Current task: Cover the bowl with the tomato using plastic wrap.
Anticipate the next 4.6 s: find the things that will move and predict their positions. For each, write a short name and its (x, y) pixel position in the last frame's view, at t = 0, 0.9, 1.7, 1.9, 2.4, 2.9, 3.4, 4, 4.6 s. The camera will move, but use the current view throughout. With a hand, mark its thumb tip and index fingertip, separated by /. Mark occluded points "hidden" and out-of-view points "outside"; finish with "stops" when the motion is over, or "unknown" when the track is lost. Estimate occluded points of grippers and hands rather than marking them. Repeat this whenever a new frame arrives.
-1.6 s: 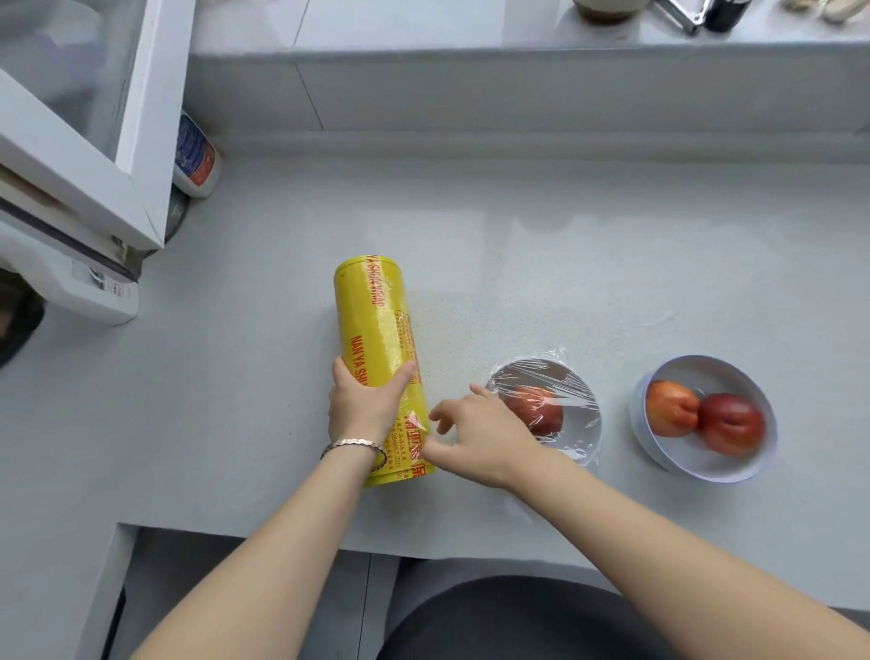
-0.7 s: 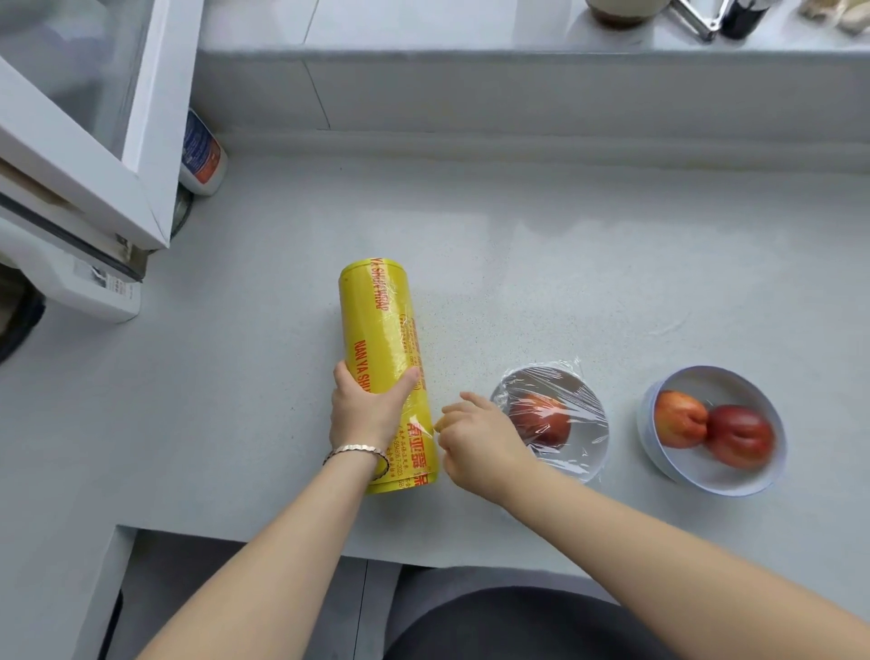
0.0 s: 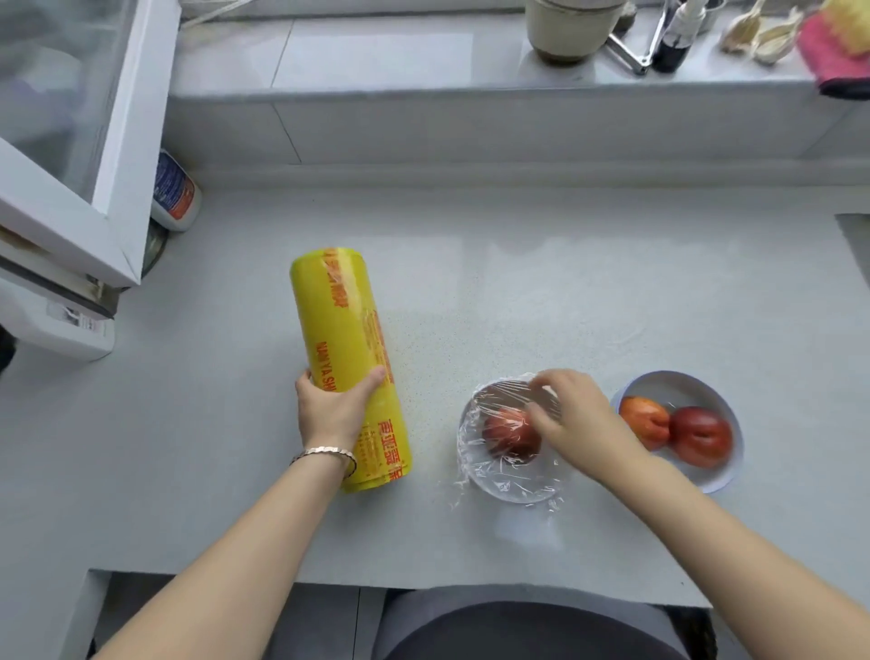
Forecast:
yellow plastic wrap roll: (349, 365) (354, 258) stops
white bowl with one tomato: (517, 441) (515, 442) (488, 469) stops
clear plastic wrap sheet: (513, 441) (512, 443) (486, 468) (486, 466) (490, 456) (490, 455) (484, 454) (488, 464) (500, 455)
left hand: (381, 364)/(322, 360) (402, 318)/(340, 287) (440, 392)/(445, 398) (434, 387)/(439, 395) (434, 389)/(436, 400) (420, 376)/(424, 387) (427, 388)/(435, 405) (426, 422)/(430, 427) (536, 515)/(470, 386)
right hand: (528, 403)/(528, 383) (558, 403)/(539, 395) (497, 421)/(502, 403) (505, 408)/(506, 408) (541, 377)/(535, 391) (503, 381)/(504, 400) (486, 375)/(487, 387) (485, 388)/(512, 403) (524, 397)/(529, 409)

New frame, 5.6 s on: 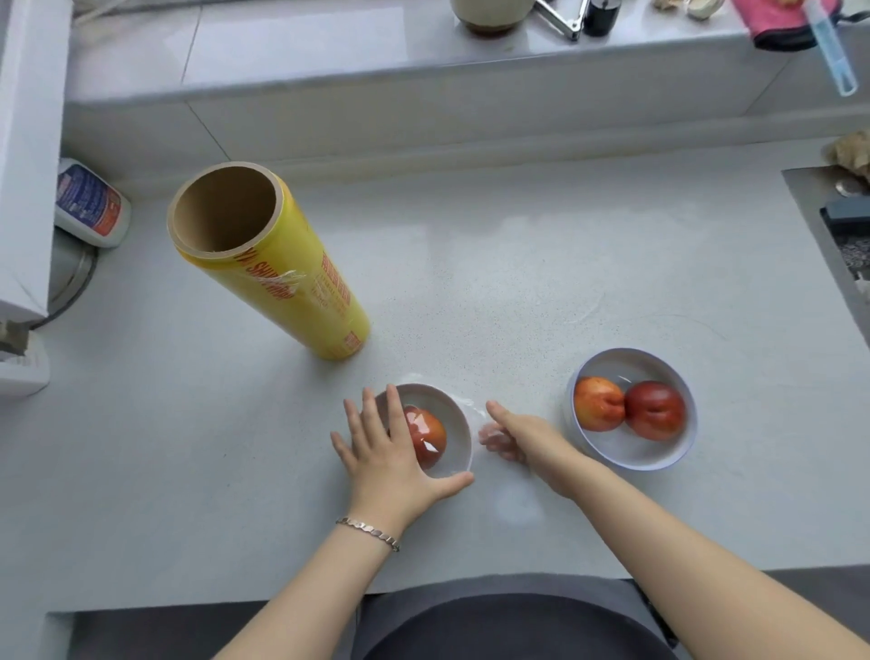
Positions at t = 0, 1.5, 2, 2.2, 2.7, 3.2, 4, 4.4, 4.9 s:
left hand: (474, 472)/(384, 379) (471, 474)/(405, 370) (457, 511)/(438, 378) (459, 504)/(436, 374) (461, 503)/(436, 373) (461, 428)/(385, 388) (459, 510)/(438, 378) (486, 475)/(409, 372) (468, 499)/(426, 371)
right hand: (484, 401)/(481, 435) (489, 381)/(481, 408) (471, 413)/(465, 425) (490, 403)/(489, 418) (502, 396)/(504, 407) (495, 409)/(482, 439) (511, 401)/(513, 412) (505, 382)/(491, 411) (480, 410)/(479, 427)

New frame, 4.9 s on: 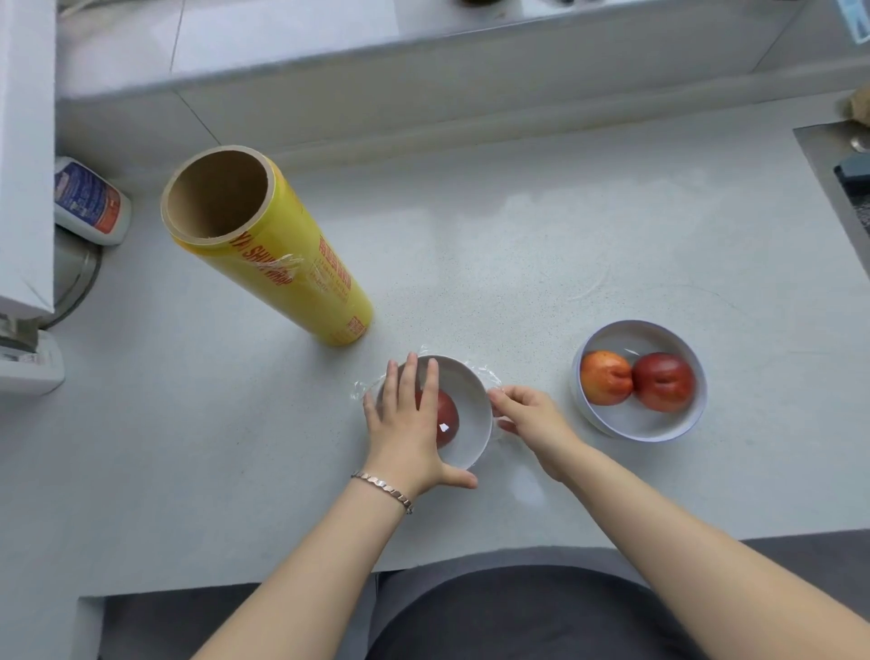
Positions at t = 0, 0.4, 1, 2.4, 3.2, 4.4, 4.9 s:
white bowl with one tomato: (434, 415) (436, 416) (440, 417) (457, 484) (464, 497) (461, 486) (458, 470)
clear plastic wrap sheet: (440, 411) (447, 410) (440, 414) (462, 480) (470, 491) (467, 487) (461, 473)
left hand: (477, 477)/(430, 352) (477, 471)/(429, 347) (395, 380)/(401, 420) (461, 477)/(439, 415) (476, 488)/(460, 433) (452, 492)/(446, 401) (433, 460)/(430, 397)
right hand: (486, 389)/(486, 405) (515, 370)/(518, 381) (481, 392)/(471, 405) (475, 405)/(487, 433) (485, 434)/(499, 438) (517, 365)/(510, 372) (495, 524)/(459, 414)

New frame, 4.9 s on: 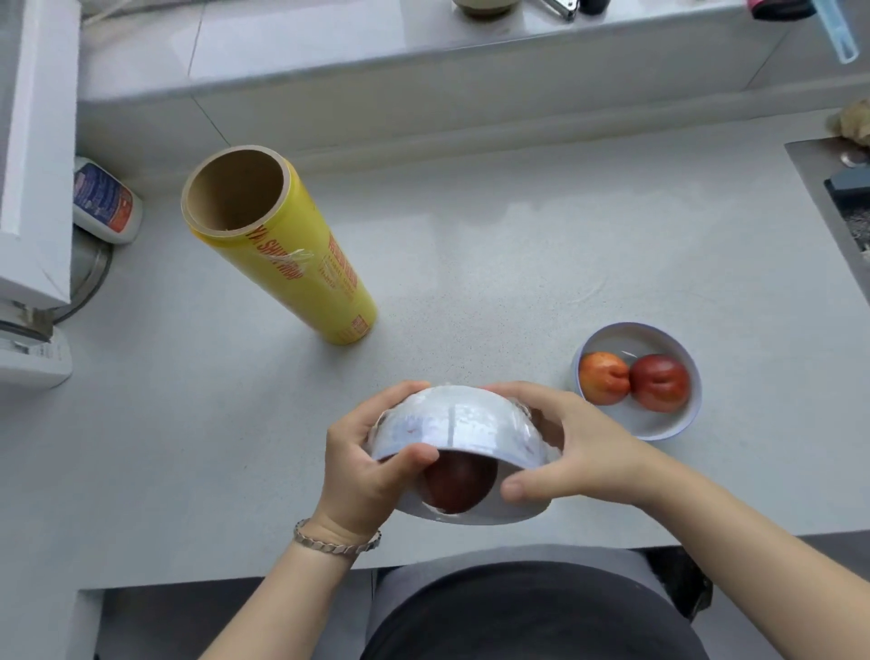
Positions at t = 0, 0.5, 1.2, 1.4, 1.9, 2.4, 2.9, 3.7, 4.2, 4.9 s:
white bowl with one tomato: (461, 453) (486, 475) (474, 462) (480, 465) (484, 463) (482, 460) (484, 459) (467, 462) (463, 467) (478, 475)
clear plastic wrap sheet: (464, 456) (486, 475) (478, 462) (484, 462) (487, 463) (482, 462) (485, 459) (469, 462) (468, 465) (478, 477)
left hand: (438, 438)/(434, 386) (501, 453)/(498, 396) (492, 459)/(463, 394) (499, 470)/(470, 398) (497, 468)/(467, 394) (489, 455)/(464, 387) (462, 416)/(464, 369) (464, 409)/(457, 390) (462, 438)/(452, 402) (472, 454)/(471, 396)
right hand: (496, 504)/(461, 402) (486, 459)/(471, 390) (492, 383)/(500, 403) (494, 369)/(504, 389) (503, 369)/(497, 371) (498, 395)/(455, 392) (515, 433)/(490, 391) (495, 374)/(503, 385) (493, 395)/(497, 413) (465, 394)/(473, 417)

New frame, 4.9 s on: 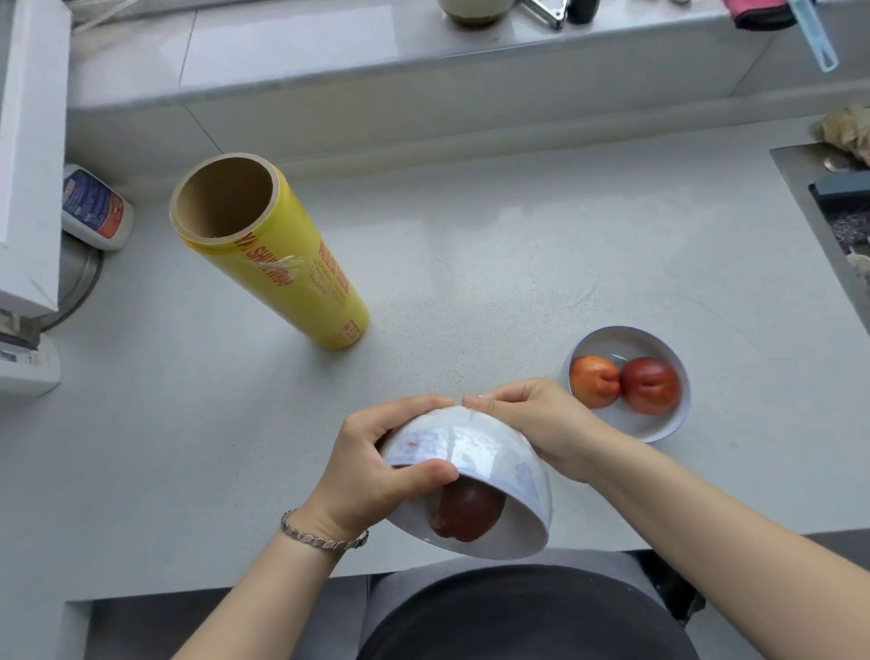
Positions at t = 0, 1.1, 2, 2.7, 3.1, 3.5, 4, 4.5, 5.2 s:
white bowl with one tomato: (466, 480) (474, 462) (464, 470) (462, 485) (464, 488) (469, 476) (457, 472) (448, 464) (464, 465)
clear plastic wrap sheet: (468, 482) (474, 464) (467, 470) (466, 483) (468, 486) (470, 477) (457, 474) (449, 465) (465, 464)
left hand: (459, 459)/(460, 401) (426, 397)/(442, 380) (448, 417)/(451, 401) (450, 436)/(447, 417) (449, 445)/(446, 414) (444, 430)/(445, 403) (427, 416)/(437, 400) (408, 407)/(425, 392) (447, 387)/(466, 390)
right hand: (455, 399)/(463, 422) (502, 437)/(467, 407) (499, 406)/(488, 400) (490, 373)/(501, 405) (471, 406)/(483, 426) (468, 381)/(474, 398) (470, 429)/(433, 399) (502, 386)/(448, 369) (491, 427)/(478, 421)

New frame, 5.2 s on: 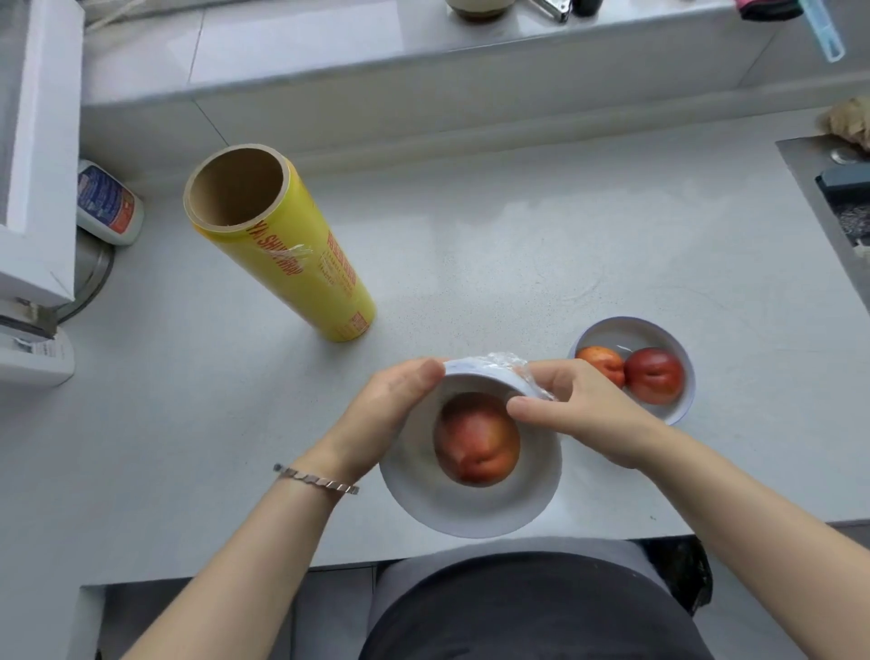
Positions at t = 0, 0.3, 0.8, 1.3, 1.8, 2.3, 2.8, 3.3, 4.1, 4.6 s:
white bowl with one tomato: (470, 448) (482, 450) (479, 473) (477, 479) (467, 473) (473, 459) (470, 418) (520, 448) (504, 452) (499, 460)
clear plastic wrap sheet: (472, 446) (483, 449) (482, 470) (479, 481) (467, 474) (474, 462) (471, 419) (520, 448) (510, 447) (504, 456)
left hand: (454, 370)/(472, 376) (467, 383)/(473, 380) (479, 432)/(478, 411) (472, 449)/(464, 399) (454, 438)/(449, 405) (478, 433)/(451, 375) (449, 375)/(420, 326) (486, 393)/(493, 379) (498, 418)/(491, 389) (495, 426)/(484, 392)
right hand: (497, 410)/(484, 406) (484, 418)/(475, 394) (483, 360)/(498, 374) (468, 401)/(482, 413) (486, 430)/(474, 394) (473, 390)/(457, 357) (527, 347)/(468, 376) (528, 408)/(501, 377) (559, 363)/(561, 349) (520, 371)/(533, 409)

